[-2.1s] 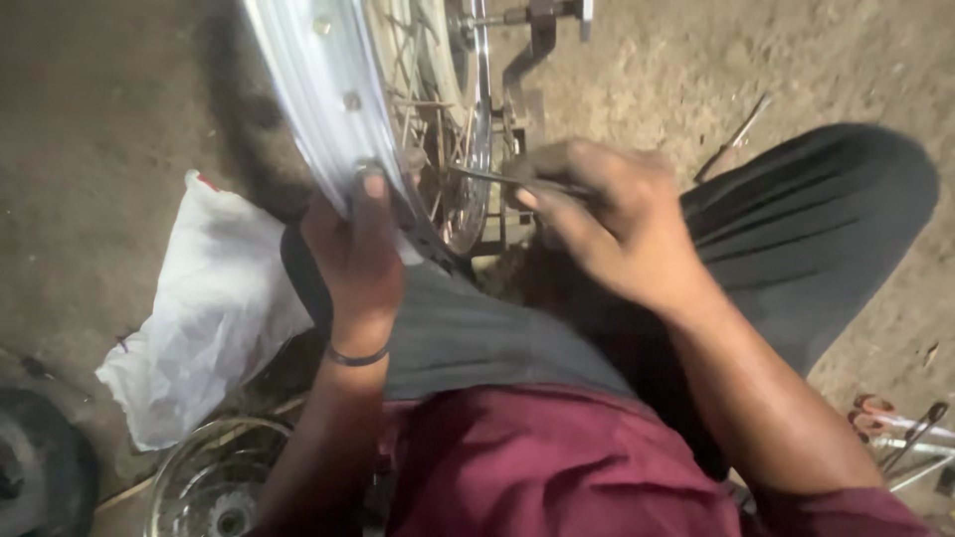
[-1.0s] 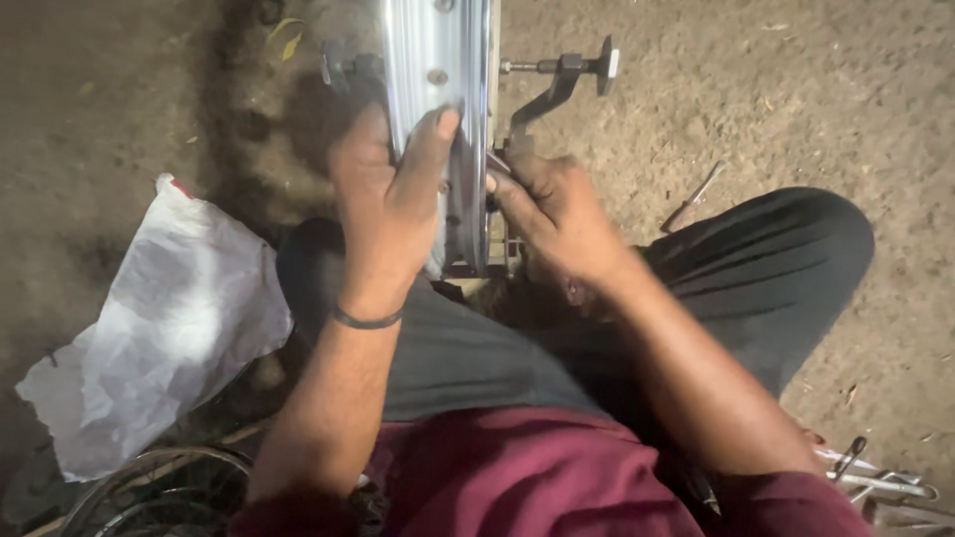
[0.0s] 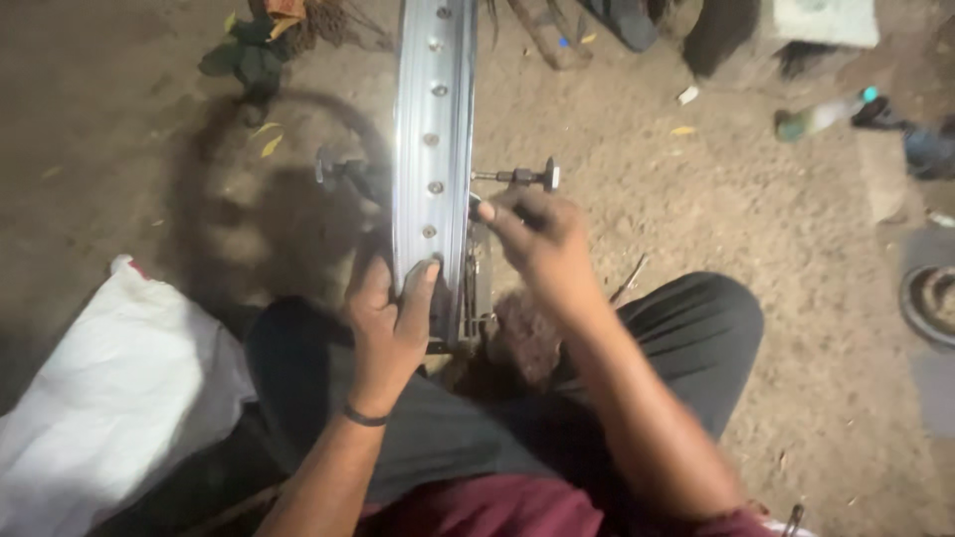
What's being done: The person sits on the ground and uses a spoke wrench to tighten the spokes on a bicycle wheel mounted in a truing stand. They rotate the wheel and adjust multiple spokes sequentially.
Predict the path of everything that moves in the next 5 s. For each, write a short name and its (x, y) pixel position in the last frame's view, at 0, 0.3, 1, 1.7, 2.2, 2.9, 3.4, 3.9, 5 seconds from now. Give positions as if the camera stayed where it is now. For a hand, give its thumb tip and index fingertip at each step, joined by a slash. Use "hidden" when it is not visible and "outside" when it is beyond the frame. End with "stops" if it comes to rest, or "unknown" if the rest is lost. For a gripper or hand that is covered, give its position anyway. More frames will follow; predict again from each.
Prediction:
silver spoked wheel: (434, 157) (444, 165) (450, 159) (456, 173) (458, 167) (443, 203) (441, 202) (435, 200) (440, 166)
flat metal spoke wrench: (480, 203) (514, 190) (499, 239) (486, 282) (499, 244) (487, 262) (479, 275) (484, 273) (495, 218)
left hand: (424, 267)/(416, 254) (437, 279)/(429, 259) (452, 271)/(458, 247) (452, 243)/(458, 266) (455, 245)/(471, 248) (444, 251)/(446, 262) (443, 233)/(446, 260) (437, 244)/(446, 265) (438, 241)/(443, 245)
right hand: (476, 198)/(483, 206) (497, 200)/(495, 198) (474, 177)/(477, 187) (483, 282)/(480, 307) (492, 213)/(495, 238) (481, 177)/(487, 193) (491, 294)/(508, 318) (498, 285)/(520, 319) (514, 184)/(515, 208)

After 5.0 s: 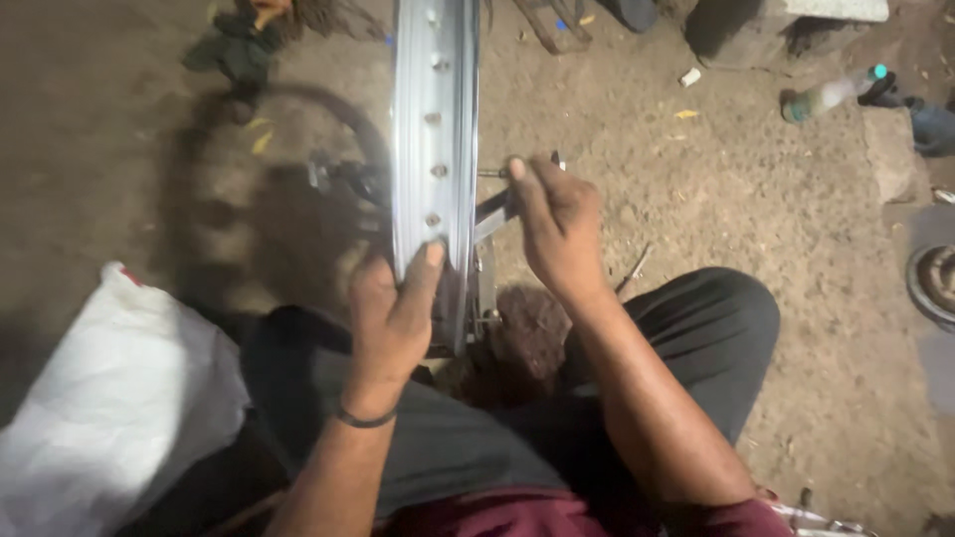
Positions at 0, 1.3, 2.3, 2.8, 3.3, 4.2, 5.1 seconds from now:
silver spoked wheel: (436, 157) (428, 167) (406, 221) (394, 253) (424, 268) (335, 290) (338, 284)
flat metal spoke wrench: (500, 218) (495, 126) hidden hidden hidden (492, 287) (485, 315)
left hand: (434, 248)/(441, 252) (377, 166)/(370, 138) unknown
right hand: (523, 178)/(524, 206) (495, 183)/(496, 167) (490, 177)/(490, 157) unknown

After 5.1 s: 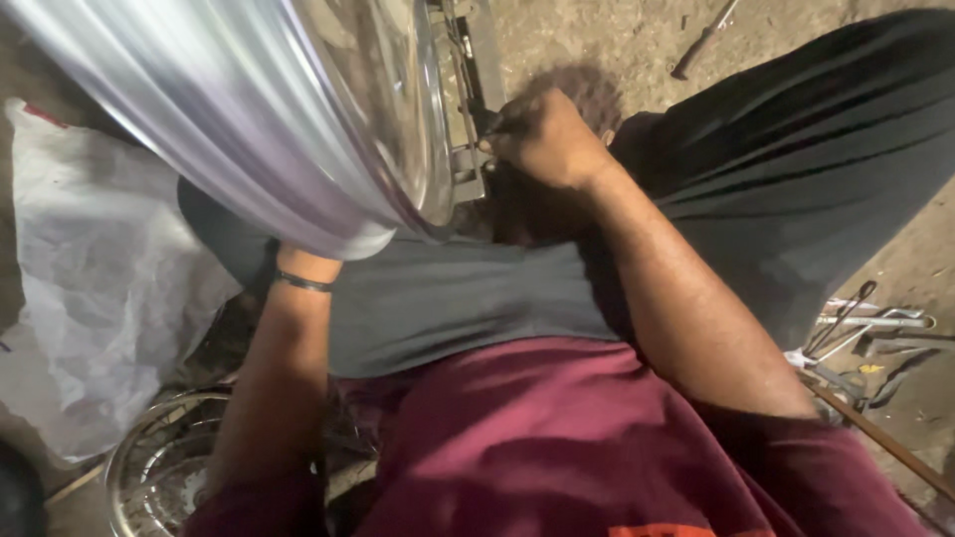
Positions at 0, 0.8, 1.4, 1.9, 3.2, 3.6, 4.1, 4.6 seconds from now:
silver spoked wheel: (284, 97) (281, 104) (278, 110) (271, 98) (279, 95) (311, 42) outside outside
flat metal spoke wrench: (489, 119) hidden hidden hidden (477, 109) (509, 82) outside (396, 23)
left hand: (387, 166)/(371, 132) (412, 239)/(399, 219) (409, 231)/(399, 215) (401, 231)/(391, 215) (391, 235)/(378, 222) (318, 182)/(297, 151) (257, 50)/(298, 81) (288, 65)/(286, 13)
right hand: (489, 143)/(492, 131) (488, 144)/(497, 131) (489, 144)/(494, 128) (490, 144)/(498, 130) (478, 140)/(487, 125) (539, 99)/(527, 69) outside outside

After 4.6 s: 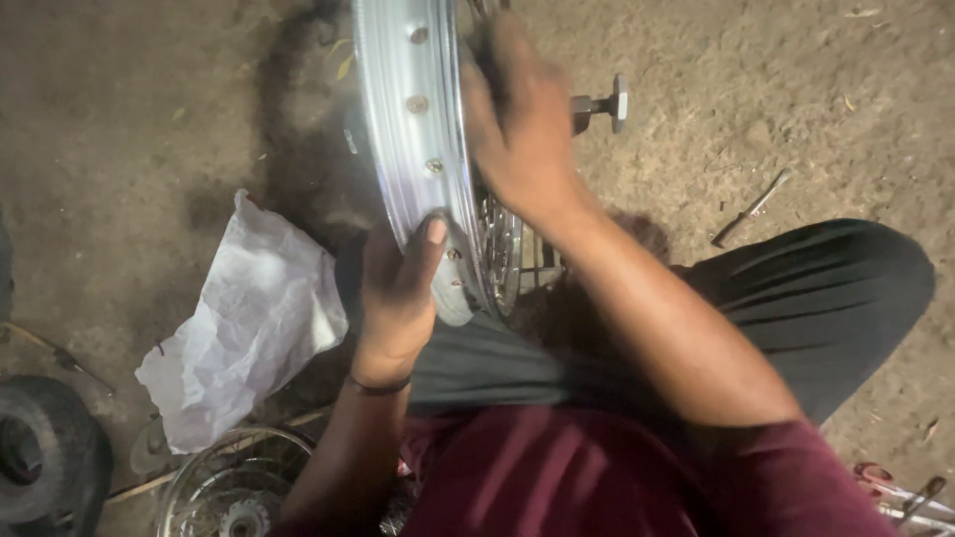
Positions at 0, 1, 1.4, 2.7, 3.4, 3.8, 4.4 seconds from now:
silver spoked wheel: (433, 134) (440, 118) (435, 135) (441, 132) (455, 93) (444, 110) (442, 150)
flat metal spoke wrench: (501, 207) (499, 244) hidden (507, 222) (546, 221) (541, 189) (531, 131)
left hand: (435, 220)/(439, 190) (431, 201)/(446, 186) (434, 206)/(453, 188) (443, 220)/(469, 195) (472, 241)/(485, 218) (462, 247)/(468, 208) (443, 257)/(449, 218)
right hand: (473, 69)/(484, 77) (506, 256)/(521, 293) (505, 49)/(496, 59) (524, 214)/(525, 217) (638, 127)/(611, 119) (498, 98)/(497, 111) (503, 149)/(528, 85)

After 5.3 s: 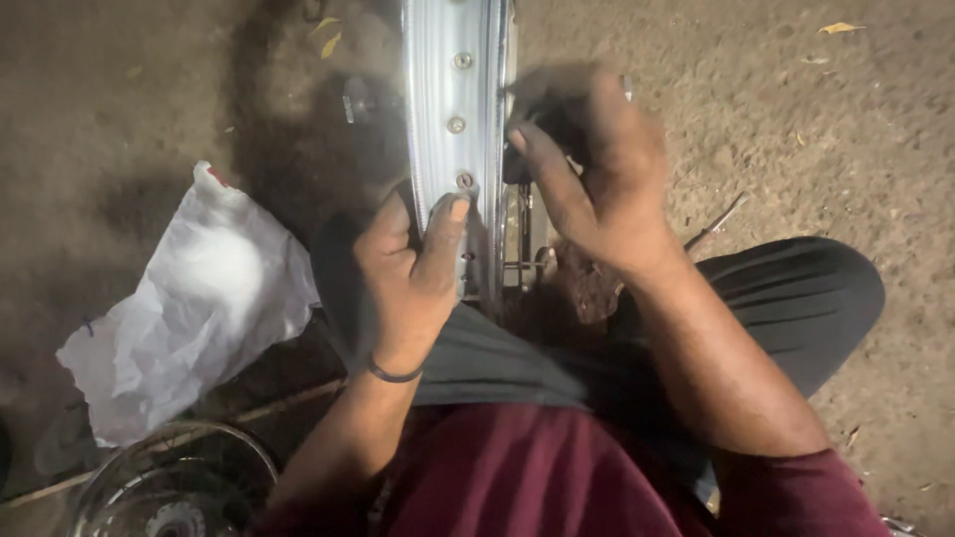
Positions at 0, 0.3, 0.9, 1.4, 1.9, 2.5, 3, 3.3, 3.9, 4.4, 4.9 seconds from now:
silver spoked wheel: (460, 119) (456, 111) (452, 117) (457, 126) (452, 129) (455, 105) (461, 118) (460, 124) (462, 91) stops
flat metal spoke wrench: (519, 122) (520, 196) (514, 187) (510, 179) (504, 198) (519, 178) (533, 159) (517, 211) hidden hidden (526, 209)
left hand: (459, 200)/(459, 184) (457, 188)/(458, 191) (451, 179)/(451, 180) (460, 205)/(460, 195) (458, 206)/(466, 196) (459, 192)/(462, 182) (463, 208)/(459, 190) (468, 234)/(469, 222) (468, 219)/(473, 202) (462, 224)/(468, 208) (455, 178)/(463, 188)
right hand: (538, 136)/(546, 112) (531, 192)/(531, 197) (493, 203)/(477, 214) (515, 186)/(536, 180) (501, 212)/(510, 202) (500, 247)/(490, 215) (550, 177)/(553, 175) (522, 211)/(527, 220) (502, 172)/(491, 151) (508, 77)/(504, 92) (482, 264)/(553, 235)

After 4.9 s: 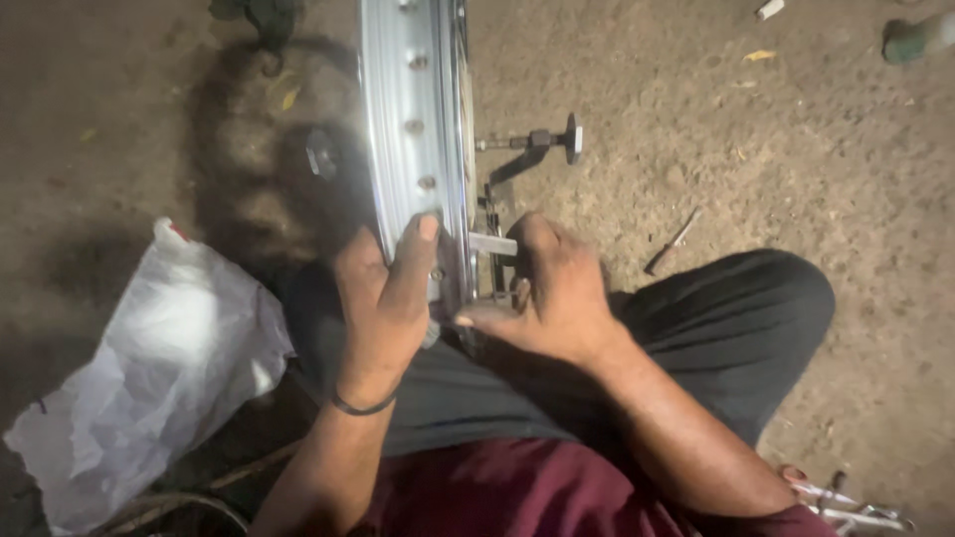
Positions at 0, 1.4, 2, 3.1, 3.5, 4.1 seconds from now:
silver spoked wheel: (418, 142) (428, 151) (446, 138) (437, 130) (440, 183) (419, 258)
flat metal spoke wrench: (495, 245) (492, 247) (500, 138) (501, 141) (497, 131) (553, 233)
left hand: (425, 222)/(433, 230) (437, 253)/(434, 239) (400, 176)/(393, 163) outside (378, 284)/(381, 270) (392, 312)/(388, 307)
right hand: (458, 302)/(524, 267) (498, 266)/(495, 248) (493, 144)/(503, 123) (488, 137)/(498, 115) (490, 136)/(495, 124) (547, 245)/(542, 243)

